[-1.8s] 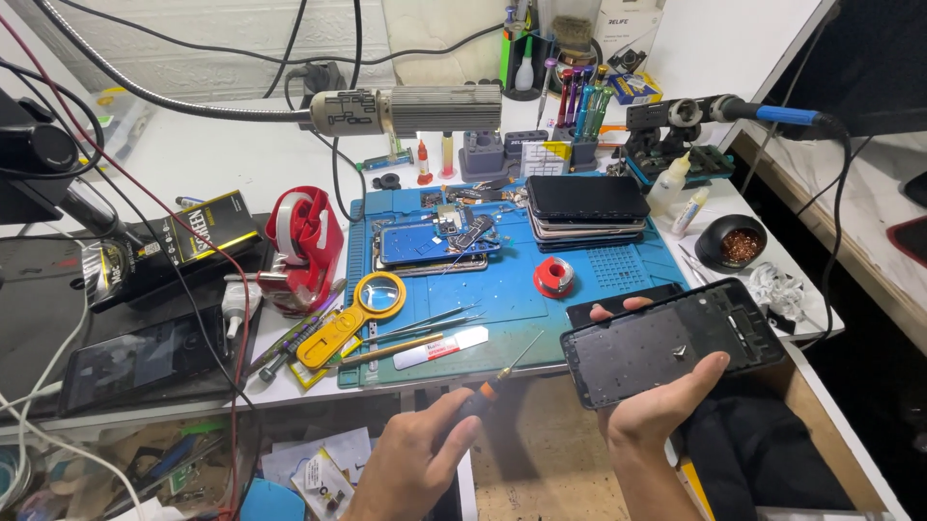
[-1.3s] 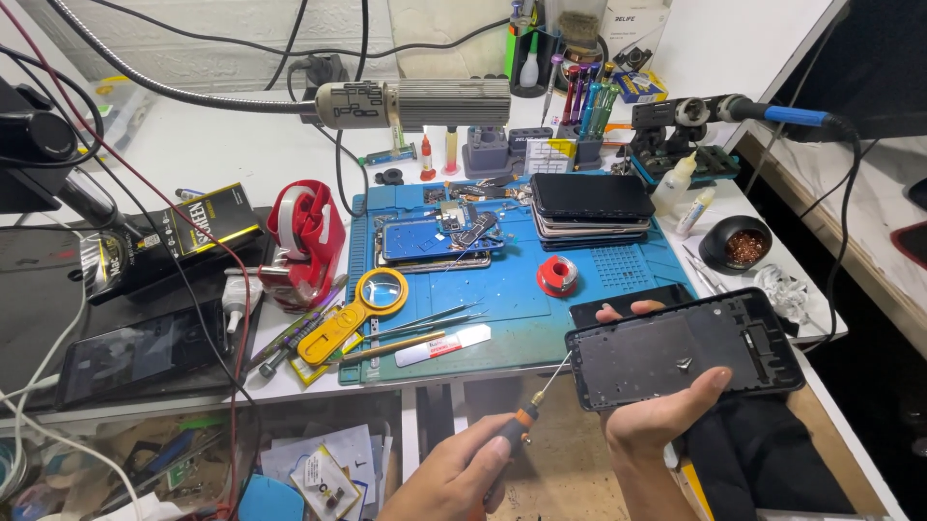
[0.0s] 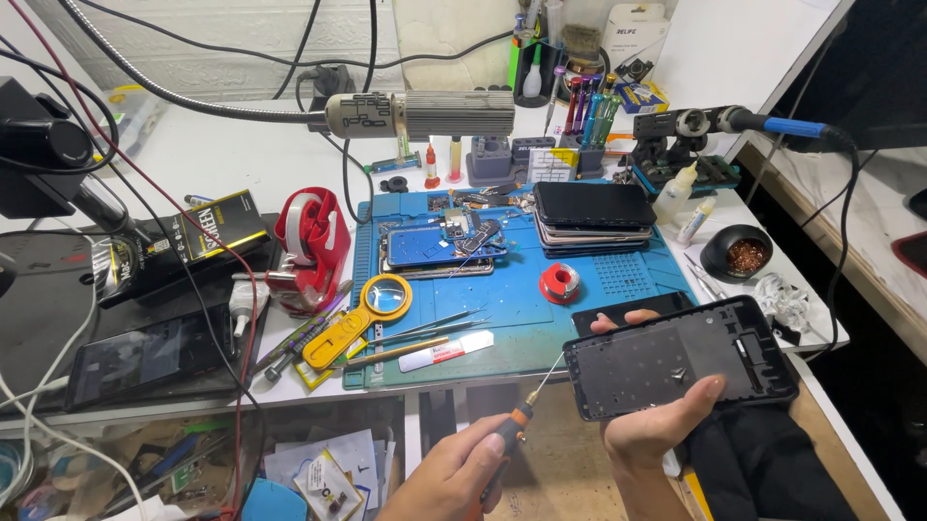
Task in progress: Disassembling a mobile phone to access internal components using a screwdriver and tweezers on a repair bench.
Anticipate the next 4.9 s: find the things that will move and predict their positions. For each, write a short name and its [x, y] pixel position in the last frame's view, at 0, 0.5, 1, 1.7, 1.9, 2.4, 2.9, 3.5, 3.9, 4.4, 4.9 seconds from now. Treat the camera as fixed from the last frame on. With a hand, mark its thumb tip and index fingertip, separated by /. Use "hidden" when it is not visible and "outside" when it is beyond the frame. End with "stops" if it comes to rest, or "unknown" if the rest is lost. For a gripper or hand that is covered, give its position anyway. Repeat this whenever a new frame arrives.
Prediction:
black phone frame: [678, 357] [676, 357] [669, 352] [652, 350] [629, 352] [569, 374] [552, 395] [571, 411] [567, 418] stops
orange and black rotary tool: [504, 439] [502, 436] [482, 417] [493, 429] [490, 428] [478, 417] [469, 411] [429, 395] [418, 393] [409, 395] [409, 400]
left hand: [500, 431]/[530, 420] [499, 430]/[530, 418] [477, 424]/[501, 393] [490, 434]/[518, 412] [489, 433]/[508, 410] [479, 425]/[494, 400] [472, 418]/[481, 375] [432, 412]/[440, 363] [420, 409]/[428, 362] [408, 411]/[420, 364] [407, 418]/[420, 372]
right hand: [719, 372]/[629, 324] [718, 371]/[631, 325] [715, 356]/[633, 317] [707, 346]/[607, 318] [685, 335]/[598, 316] [617, 334]/[522, 344] [594, 351]/[512, 365] [587, 345]/[523, 383] [579, 350]/[511, 389] [578, 349]/[513, 395] [571, 355]/[510, 397]

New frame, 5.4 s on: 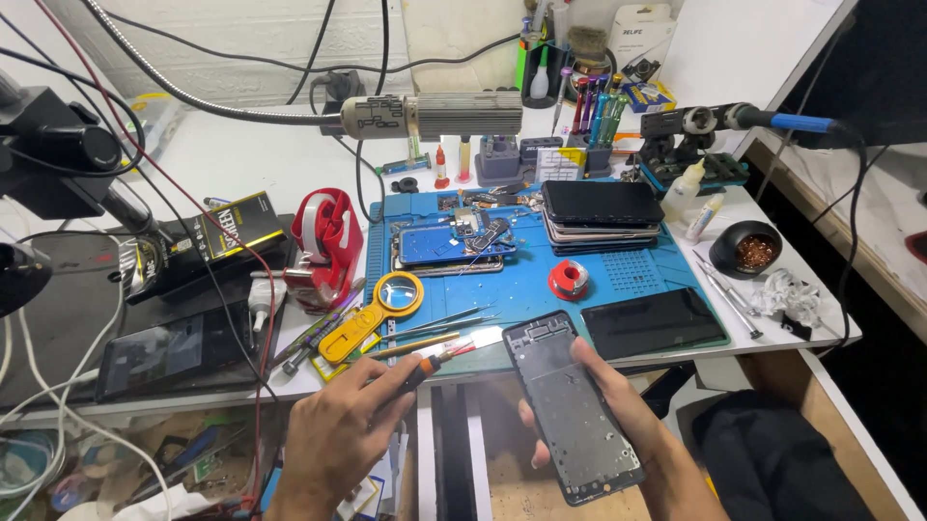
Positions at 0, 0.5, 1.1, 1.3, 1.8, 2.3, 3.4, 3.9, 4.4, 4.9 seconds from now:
black phone frame: [572, 407] [576, 418] [575, 423] [572, 429] [560, 439] [555, 438] [594, 387] [667, 304] [661, 314] [659, 321]
orange and black rotary tool: [407, 384] [408, 391] [408, 392] [407, 392] [412, 393] [410, 384] [398, 358] [419, 399] [410, 392] [502, 415]
left hand: [407, 402]/[417, 355] [409, 407]/[424, 362] [411, 405]/[426, 367] [408, 406]/[426, 368] [413, 405]/[428, 368] [412, 397]/[421, 356] [402, 363]/[408, 330] [416, 370]/[435, 357] [390, 362]/[443, 347] [475, 391]/[508, 396]
right hand: [578, 340]/[521, 377] [574, 346]/[518, 386] [566, 355]/[511, 403] [560, 362]/[506, 412] [541, 372]/[507, 457] [535, 372]/[505, 460] [611, 325]/[545, 356] [663, 335]/[683, 315] [667, 342]/[672, 315] [564, 444]/[545, 388]

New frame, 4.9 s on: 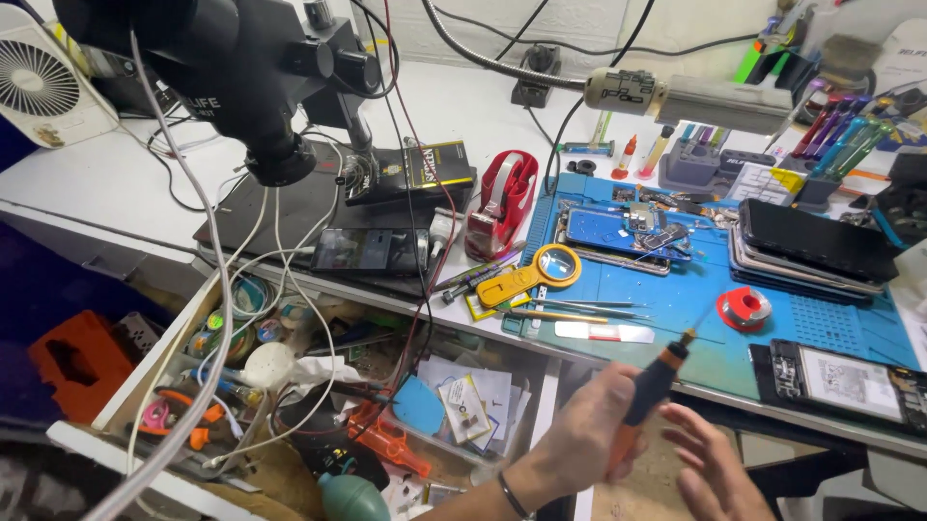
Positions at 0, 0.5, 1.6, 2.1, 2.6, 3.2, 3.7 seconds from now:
orange and black rotary tool: [642, 410] [697, 433] [768, 462] [732, 454] [711, 455] [639, 412] [647, 422]
white charging cable: [327, 344] [327, 344] [327, 344] [327, 344] [279, 300] [402, 298] [399, 298]
left hand: [625, 376]/[650, 395] [671, 423]/[680, 365] unknown
right hand: [683, 467]/[673, 408] [654, 440]/[660, 403] [734, 483]/[722, 458] [720, 474]/[708, 437] [712, 458]/[702, 430] [655, 401]/[631, 394] [647, 419]/[646, 402]

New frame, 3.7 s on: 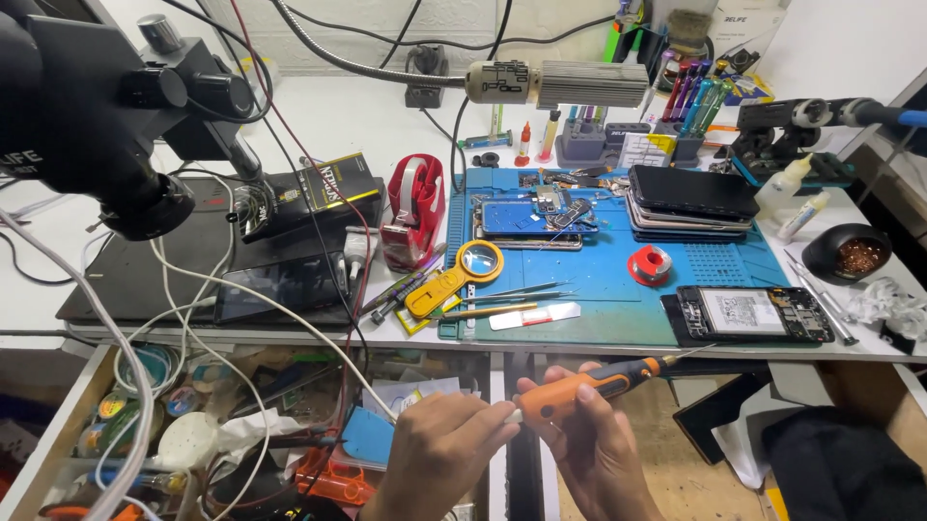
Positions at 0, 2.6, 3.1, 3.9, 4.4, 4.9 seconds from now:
orange and black rotary tool: [587, 389] hidden hidden hidden [335, 510] hidden
white charging cable: [319, 330] [307, 393] stops
white glue tube: [358, 249] [358, 249] [358, 249] [363, 251] [295, 248] [406, 396]
left hand: [513, 417]/[505, 416] [228, 328]/[281, 241] [233, 305]/[272, 238] [357, 228]/[338, 238] [282, 231]/[271, 244] [407, 391]/[411, 387]

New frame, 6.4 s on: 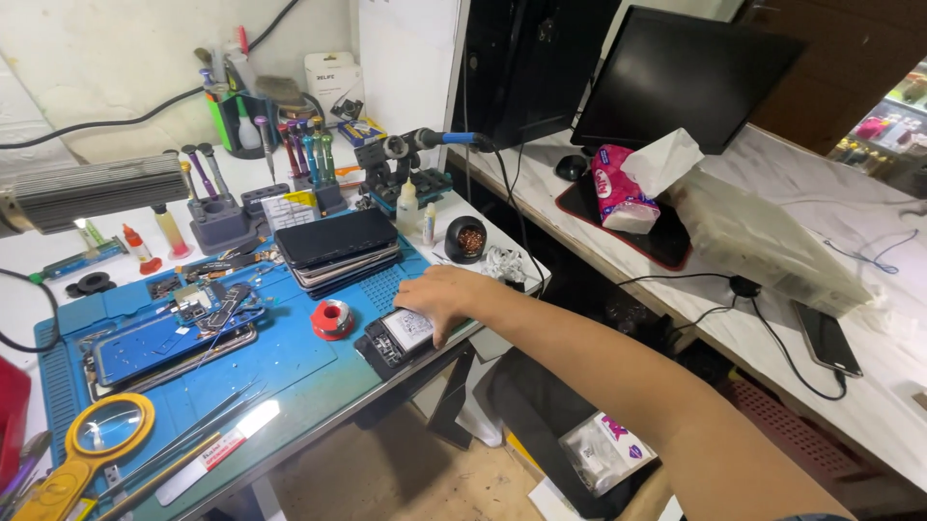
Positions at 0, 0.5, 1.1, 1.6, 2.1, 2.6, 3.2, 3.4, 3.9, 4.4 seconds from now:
black phone frame: [410, 331] [413, 329] [404, 334] [294, 510] outside outside [340, 466] [353, 452] [367, 462] [395, 470]
right hand: [440, 349]/[405, 311] [441, 343]/[404, 308] [449, 337]/[400, 306] [356, 425]/[320, 439] [340, 475]/[298, 506] [391, 443]/[395, 376] [405, 414]/[360, 421] [419, 397]/[369, 403] [429, 382]/[388, 372] [435, 385]/[390, 381]

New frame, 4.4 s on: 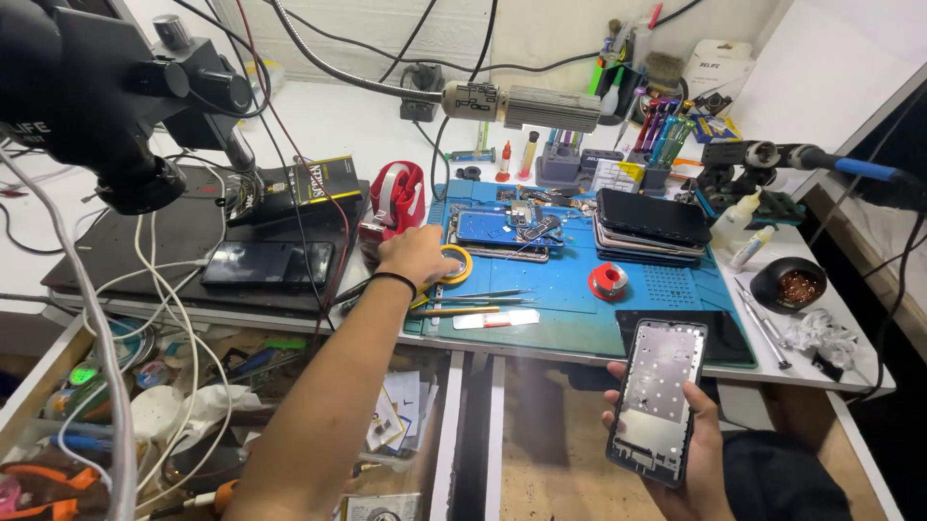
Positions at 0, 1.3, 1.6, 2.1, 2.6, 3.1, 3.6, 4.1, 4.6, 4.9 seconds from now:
black phone frame: [656, 401] [651, 406] [650, 407] [656, 403] [656, 403] [701, 359] [727, 383] [758, 392] stops
yellow magnifying glass: [446, 271] [412, 251] [416, 250] [413, 247] [434, 251] stops
thin metal blade tool: hidden hidden hidden hidden [418, 190] [558, 341] [629, 448] [634, 459] [633, 460] [622, 443]
left hand: [449, 264]/[436, 249] [415, 270]/[414, 281] [437, 282]/[415, 280] [434, 269]/[425, 268] [429, 215]/[428, 225] [560, 352]/[576, 378] [627, 463]/[614, 488] [636, 469]/[633, 505] [638, 470]/[632, 507] [632, 458]/[622, 491]
right hand: [686, 381]/[638, 352] [686, 384]/[633, 355] [684, 385]/[629, 358] [690, 381]/[637, 353] [689, 379]/[637, 351] [756, 354]/[689, 309] [773, 404]/[715, 337] [791, 425]/[749, 352] [790, 430]/[748, 355] [782, 438]/[731, 354]

